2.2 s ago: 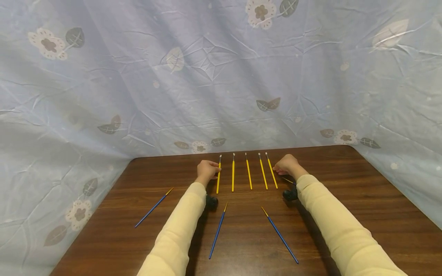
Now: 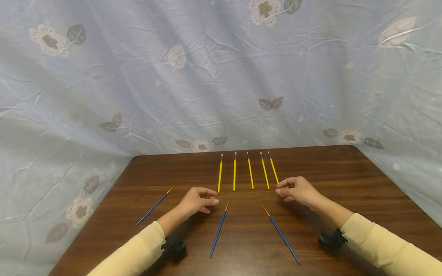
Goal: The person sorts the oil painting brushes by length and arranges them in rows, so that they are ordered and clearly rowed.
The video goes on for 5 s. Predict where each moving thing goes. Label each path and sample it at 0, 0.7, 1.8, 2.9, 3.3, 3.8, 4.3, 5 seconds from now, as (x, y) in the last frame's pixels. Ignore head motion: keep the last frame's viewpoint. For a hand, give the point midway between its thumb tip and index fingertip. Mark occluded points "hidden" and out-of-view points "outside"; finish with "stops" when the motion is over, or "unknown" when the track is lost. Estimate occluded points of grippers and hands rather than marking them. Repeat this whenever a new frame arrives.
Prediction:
blue paintbrush: (220, 230) (220, 230) (218, 229) (215, 225) (215, 223) (219, 223) (226, 224) (235, 225)
blue paintbrush: (282, 235) (282, 235) (282, 234) (282, 229) (283, 228) (282, 227) (277, 224) (263, 222)
left hand: (217, 197) (223, 213) (225, 217) (221, 214) (220, 212) (223, 209) (229, 208) (236, 210)
right hand: (275, 190) (269, 216) (270, 224) (270, 221) (270, 219) (268, 215) (264, 211) (257, 208)

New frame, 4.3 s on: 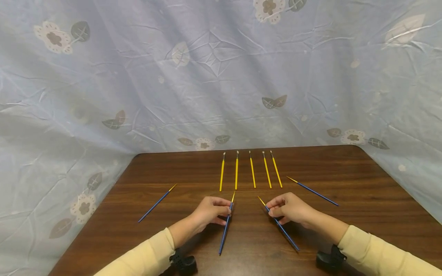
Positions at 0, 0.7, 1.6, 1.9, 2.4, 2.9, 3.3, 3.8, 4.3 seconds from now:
blue paintbrush: (227, 222) (236, 224) (238, 225) stops
blue paintbrush: (278, 224) (265, 222) (262, 223) stops
left hand: (231, 207) (238, 209) (239, 211) stops
right hand: (266, 210) (259, 207) (257, 211) stops

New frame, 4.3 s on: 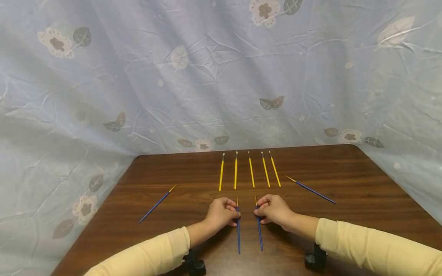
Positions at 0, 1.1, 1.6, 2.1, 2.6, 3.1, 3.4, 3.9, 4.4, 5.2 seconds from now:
left hand: (238, 211) (212, 200) (187, 191) (165, 185) (161, 189) (162, 192) (164, 194) stops
right hand: (255, 209) (273, 194) (292, 184) (306, 174) (308, 177) (305, 181) (303, 184) stops

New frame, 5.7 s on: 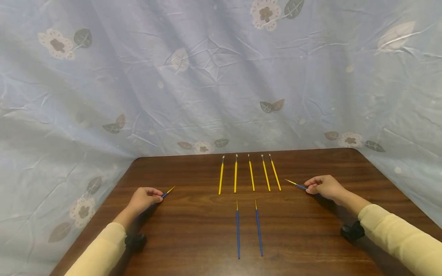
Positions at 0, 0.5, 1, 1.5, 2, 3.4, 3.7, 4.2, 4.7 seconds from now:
blue paintbrush: (155, 203) (160, 201) (171, 203) (188, 208) (202, 215) (216, 223) stops
blue paintbrush: (312, 191) (310, 187) (303, 191) (298, 198) (291, 208) (278, 225) stops
left hand: (163, 197) (166, 193) (178, 194) (192, 198) (205, 203) (219, 214) stops
right hand: (304, 189) (301, 182) (293, 187) (289, 193) (283, 203) (273, 218) stops

